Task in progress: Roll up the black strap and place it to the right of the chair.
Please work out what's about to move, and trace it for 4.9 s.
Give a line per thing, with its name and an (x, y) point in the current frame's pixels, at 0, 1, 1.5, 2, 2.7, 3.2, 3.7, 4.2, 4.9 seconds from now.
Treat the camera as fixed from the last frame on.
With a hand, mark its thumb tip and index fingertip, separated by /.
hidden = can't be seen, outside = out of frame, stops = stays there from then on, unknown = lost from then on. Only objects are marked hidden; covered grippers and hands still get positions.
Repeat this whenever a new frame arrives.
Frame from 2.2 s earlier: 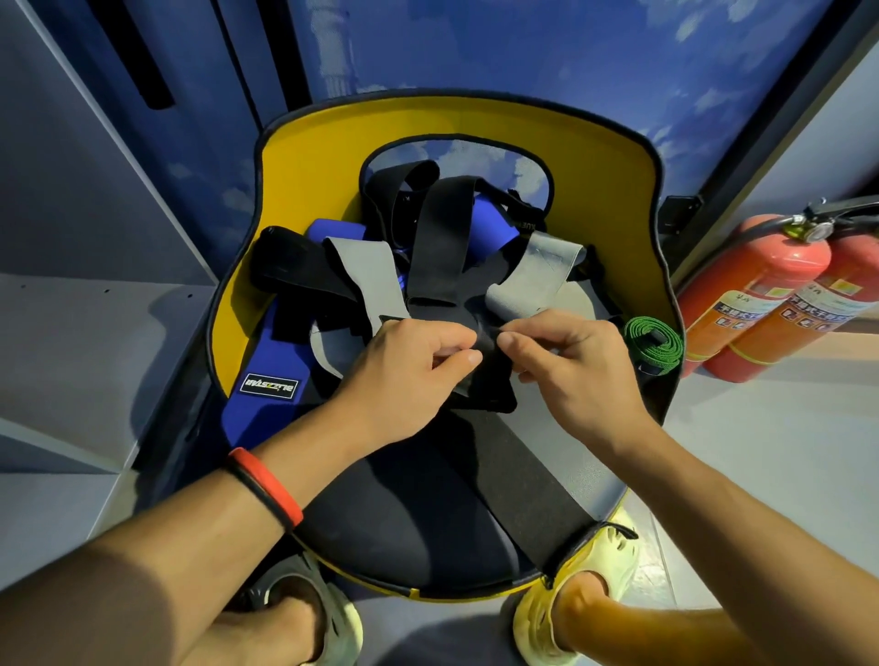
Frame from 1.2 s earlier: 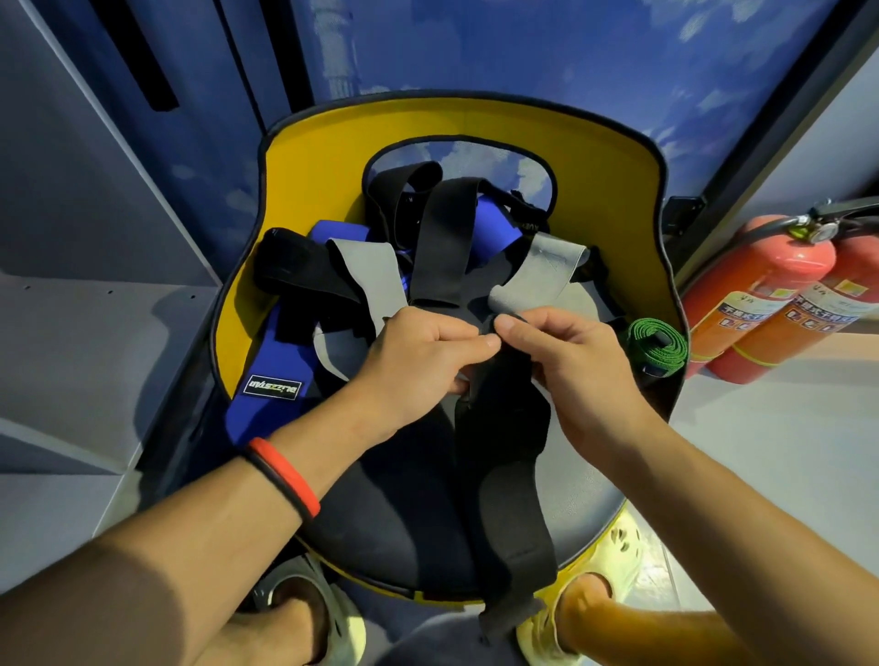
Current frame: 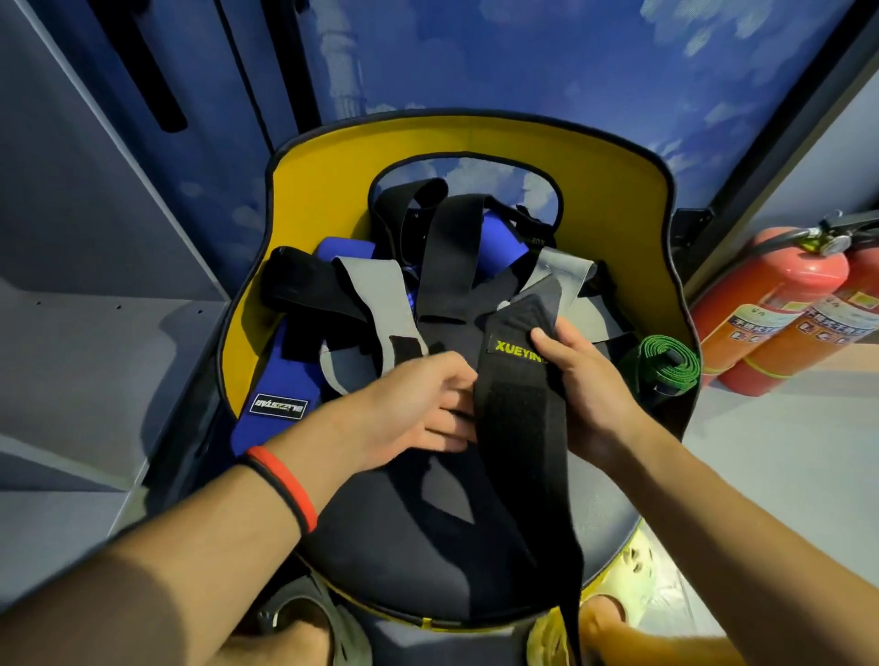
black XUEYING strap: (529, 453) (507, 478) (500, 496) stops
black strap with white logo: (309, 288) (309, 288) (309, 288) (329, 302) (402, 303) (466, 342) (499, 364) (433, 368) (481, 407)
grey and black strap: (382, 309) (382, 309) (372, 303) (380, 300) (366, 368) (363, 298) (370, 295) (360, 293) (401, 329)
left hand: (476, 379)/(494, 411) (475, 434)/(453, 371) (380, 331)/(390, 329) (314, 315)/(306, 283) (393, 351)/(398, 340) (364, 356)/(400, 333) (471, 337)/(469, 356) (387, 409)/(400, 375) (385, 351)/(376, 323)
right hand: (533, 335)/(510, 316) (504, 398)/(502, 371) (435, 362)/(441, 343) (420, 343)/(435, 313) (456, 269)/(439, 313) (480, 363)/(485, 356) (517, 385)/(487, 340) (467, 399)/(445, 404) (487, 395)/(489, 413)

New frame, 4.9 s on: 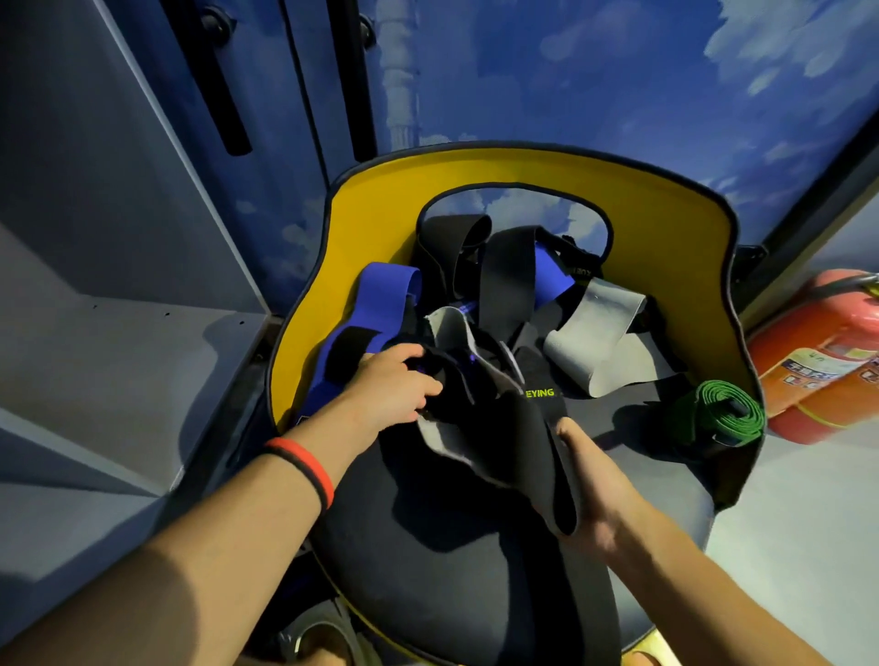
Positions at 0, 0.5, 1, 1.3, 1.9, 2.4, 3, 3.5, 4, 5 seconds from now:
black XUEYING strap: (508, 279) (508, 279) (508, 279) (508, 279) (508, 279) (493, 275) (514, 377) (567, 438) (562, 467) (576, 469)
black strap with white logo: (533, 446) (548, 447) (476, 411) (403, 392) (408, 397) (437, 388) stops
grey and black strap: (460, 364) (478, 358) (403, 384) (364, 375) (364, 360) stops
loosely coiled blue band: (551, 275) (551, 275) (551, 275) (551, 275) (551, 275) (551, 275) (551, 275) (551, 275) (551, 275) (492, 304)
left hand: (433, 380)/(424, 350) (410, 363)/(416, 363) (366, 312)/(380, 307) (350, 312)/(300, 261) (387, 389)/(410, 381) (419, 357)/(435, 356) (478, 334)/(498, 341) (546, 519)/(584, 491) (523, 447)/(548, 420) (521, 391)/(503, 300)
right hand: (537, 433)/(540, 454) (570, 411)/(520, 408) (479, 393)/(467, 398) (411, 387)/(427, 418) (482, 381)/(480, 376) (457, 360)/(459, 310) (528, 442)/(497, 415) (545, 394)/(535, 401) (582, 414)/(567, 414) (604, 449)/(593, 429)

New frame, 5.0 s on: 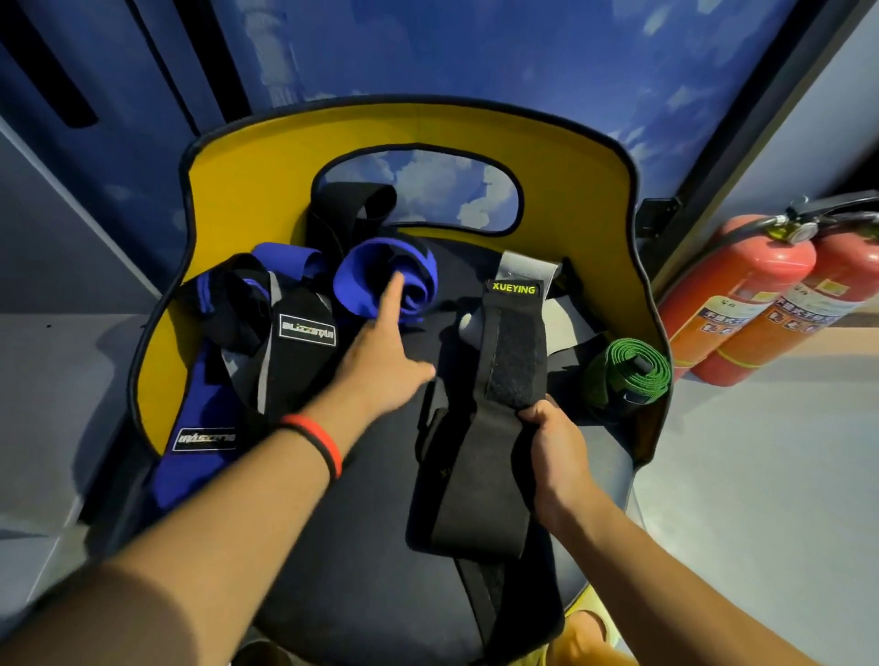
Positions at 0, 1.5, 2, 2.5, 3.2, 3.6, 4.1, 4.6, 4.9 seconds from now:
black XUEYING strap: (515, 584) (492, 613) (463, 547) (474, 556) (442, 564) (414, 536) (428, 537) (414, 514) (437, 534)
black XUEYING strap: (492, 446) (424, 478) (430, 447) (453, 445) (403, 462) (411, 451) (426, 451) (447, 435) (440, 442)
loosely coiled blue band: (386, 280) (352, 268) stops
left hand: (432, 371)/(404, 274) (451, 388)/(426, 329) (403, 287)/(422, 306) (406, 329)/(449, 306) (352, 329)/(376, 315) (374, 298)/(382, 306) (393, 295)/(400, 300) (376, 312)/(375, 220) (408, 328)/(413, 249)
right hand: (520, 422)/(508, 402) (493, 338)/(454, 349) (466, 342)/(441, 319) (471, 302)/(477, 316) (427, 328)/(408, 353) (419, 368)/(424, 378) (437, 320)/(443, 333) (483, 277)/(464, 273) (457, 301)/(438, 307)

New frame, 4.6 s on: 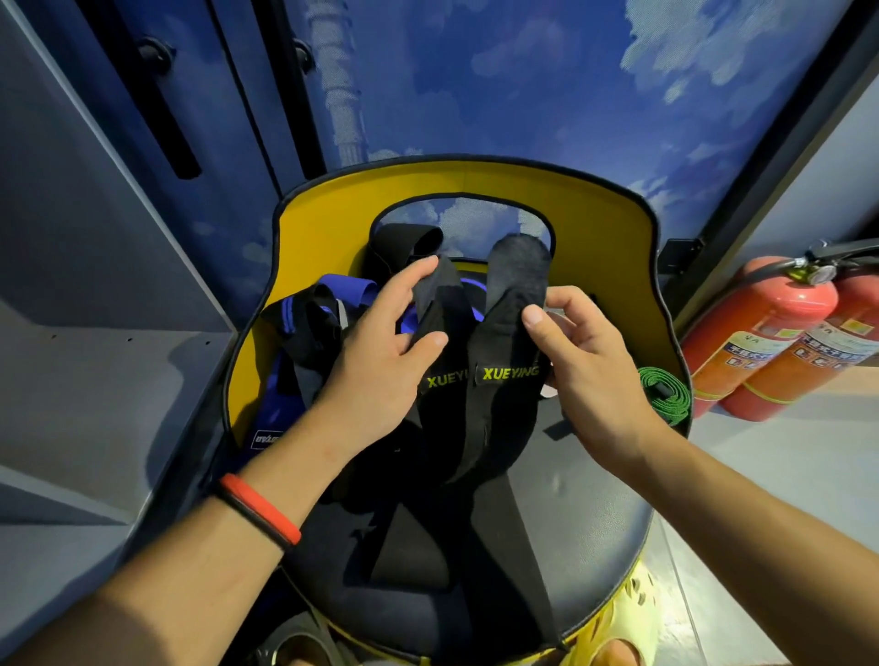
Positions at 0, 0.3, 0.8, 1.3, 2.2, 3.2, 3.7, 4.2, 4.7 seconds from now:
black XUEYING strap: (474, 494) (490, 514) (489, 514) (493, 516) (490, 516) (536, 472) (499, 471) (501, 441) (499, 440)
black XUEYING strap: (494, 439) (488, 445) (485, 446) (486, 455) (484, 455) (491, 430) (487, 450) (491, 420) (482, 419)
left hand: (438, 336)/(442, 264) (464, 350)/(469, 286) (451, 335)/(457, 271) (457, 327)/(453, 263) (476, 333)/(450, 312) (457, 275)/(465, 266) (468, 283)/(427, 267) (457, 298)/(462, 292) (460, 300)/(451, 288)
right hand: (528, 311)/(512, 307) (505, 330)/(489, 334) (495, 329)/(489, 336) (486, 340)/(496, 351) (458, 364)/(468, 310) (507, 298)/(502, 339) (501, 303)/(487, 306) (508, 369)/(499, 376) (504, 413)/(499, 426)

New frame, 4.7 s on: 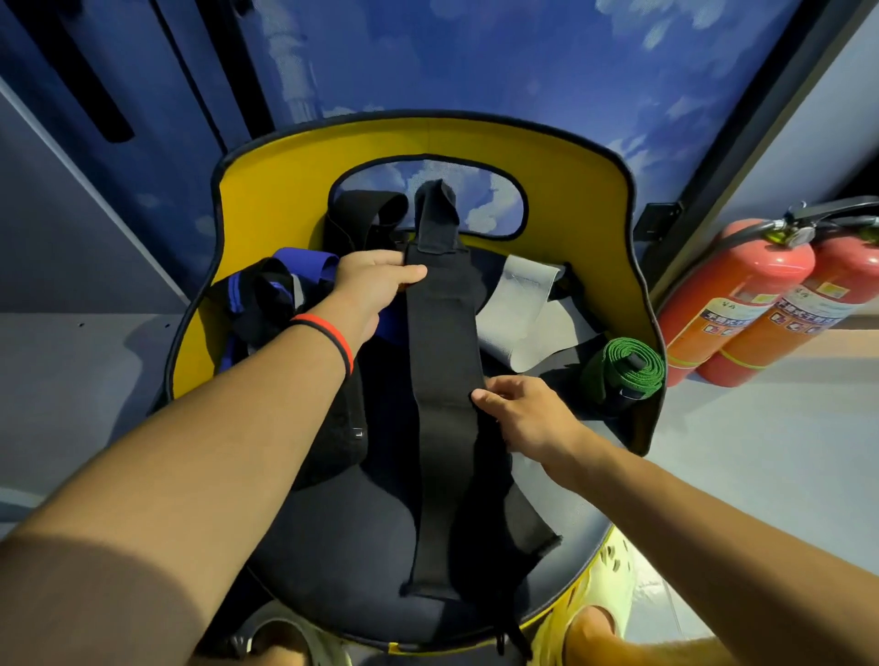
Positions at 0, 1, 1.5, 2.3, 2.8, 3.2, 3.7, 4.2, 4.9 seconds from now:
black XUEYING strap: (467, 419) (452, 448) (452, 448) (444, 434) (448, 434) (445, 439) (444, 443) (444, 437) (444, 427)
black XUEYING strap: (449, 398) (438, 425) (441, 425) (442, 419) (446, 418) (445, 424) (444, 432) (444, 426) (444, 419)
left hand: (424, 272)/(414, 259) (431, 439)/(425, 401) (444, 479)/(425, 422) (402, 487)/(428, 423) (417, 471)/(438, 425) (443, 508)/(457, 477) (450, 632)/(442, 610) (437, 607)/(432, 614) (426, 631)/(425, 609)
right hand: (472, 391)/(467, 405) (460, 422)/(483, 450) (476, 462)/(486, 479) (492, 457)/(481, 468) (469, 500)/(463, 459) (446, 627)/(440, 543) (457, 622)/(454, 609) (464, 605)/(458, 590) (481, 610)/(470, 578)

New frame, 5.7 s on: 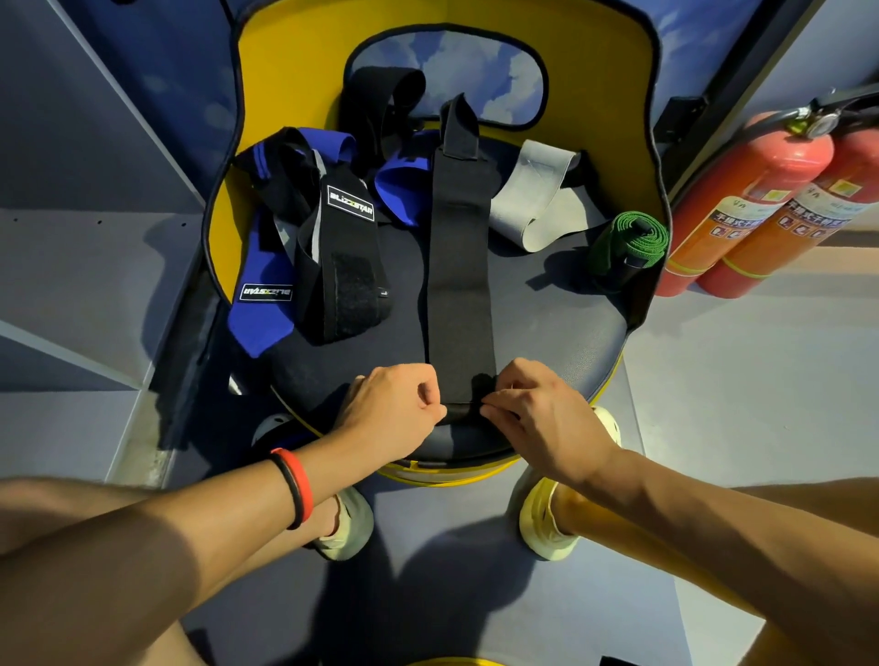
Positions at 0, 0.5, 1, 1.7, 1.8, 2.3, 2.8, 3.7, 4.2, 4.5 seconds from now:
left hand: (440, 404)/(429, 408) (447, 406)/(444, 407) (449, 408)/(446, 393) (456, 370)/(437, 371) (459, 397)/(438, 374) (454, 371)/(442, 356) (439, 379)/(437, 367) (445, 369)/(441, 350) (442, 375)/(443, 361) (442, 382)/(431, 379)
right hand: (484, 406)/(481, 402) (483, 422)/(486, 404) (484, 414)/(487, 395) (481, 365)/(481, 369) (482, 364)/(484, 363) (488, 388)/(484, 362) (487, 374)/(486, 370) (492, 371)/(489, 342) (483, 376)/(497, 370) (478, 385)/(485, 368)

